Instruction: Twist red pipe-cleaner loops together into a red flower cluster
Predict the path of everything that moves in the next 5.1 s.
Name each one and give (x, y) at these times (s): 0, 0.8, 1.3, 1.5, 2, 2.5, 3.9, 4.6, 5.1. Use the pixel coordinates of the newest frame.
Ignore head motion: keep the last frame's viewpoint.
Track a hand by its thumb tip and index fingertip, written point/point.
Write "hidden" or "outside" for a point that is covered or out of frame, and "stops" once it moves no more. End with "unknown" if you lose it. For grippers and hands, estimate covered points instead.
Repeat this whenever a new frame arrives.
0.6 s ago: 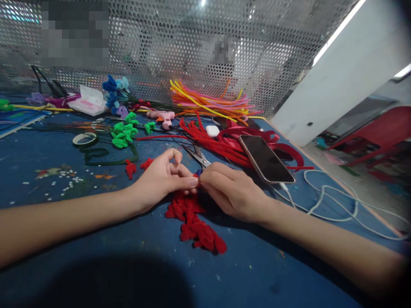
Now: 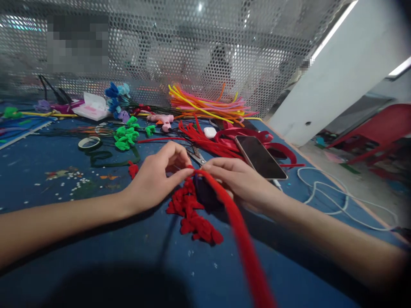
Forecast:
long red pipe cleaner: (236, 218) (77, 112) (134, 87) (141, 84) hidden hidden hidden hidden hidden
blue-handled scissors: (204, 178) (211, 175) (172, 198) (162, 208) (231, 197) (271, 277) stops
bunch of red pipe-cleaner loops: (192, 214) (192, 214) (192, 214) (192, 214) (192, 214) (192, 214) (134, 173) (160, 159) (168, 161)
left hand: (191, 172)/(188, 167) (128, 168)/(119, 160) (141, 161)/(114, 149) (134, 159)/(106, 151) (142, 167)/(139, 160) (171, 208)/(161, 197) (103, 139)/(113, 151) (131, 167)/(132, 165) (143, 163)/(151, 161)
right hand: (203, 170)/(209, 179) (219, 182)/(222, 176) (149, 202)/(183, 183) (137, 196)/(174, 192) (223, 193)/(237, 187) (168, 203)/(178, 217) (121, 184)/(123, 173) (149, 162)/(153, 165) (164, 143)/(160, 151)

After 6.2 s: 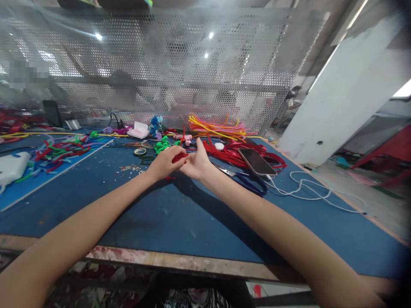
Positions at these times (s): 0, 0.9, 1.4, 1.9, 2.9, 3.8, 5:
bunch of red pipe-cleaner loops: (179, 158) (165, 157) (175, 156) (178, 160) (181, 168) (186, 175) (185, 177)
left hand: (186, 159)/(187, 157) (164, 148)/(170, 148) (183, 162)/(181, 149) (182, 165)/(183, 155) (180, 174)/(184, 167) (171, 163)/(176, 161) (161, 157)/(162, 160)
right hand: (197, 139)/(177, 146) (174, 156)/(173, 159) (182, 149)/(176, 155) (180, 160)/(182, 157) (186, 173)/(182, 166) (196, 185)/(188, 170) (181, 163)/(179, 165)

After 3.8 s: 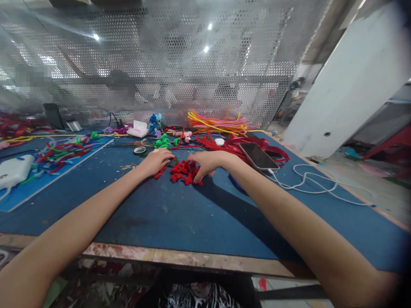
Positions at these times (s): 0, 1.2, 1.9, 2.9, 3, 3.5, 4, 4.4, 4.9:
bunch of red pipe-cleaner loops: (184, 172) (184, 175) (183, 169) (177, 161) (177, 159) (180, 162) (180, 160) (170, 160) (170, 160)
left hand: (170, 161)/(175, 158) (159, 155)/(161, 158) (131, 139)/(132, 143) (172, 156)/(171, 148) (175, 161)/(175, 151) (182, 170)/(186, 162) (184, 167)/(187, 158) (191, 141)/(190, 137) (181, 138)/(195, 139)
right hand: (195, 182)/(187, 167) (179, 160)/(177, 162) (165, 181)/(167, 176) (171, 137)/(173, 134) (176, 131)/(179, 129) (177, 130)/(181, 127) (181, 124)/(175, 121) (198, 150)/(193, 151) (193, 162)/(189, 162)

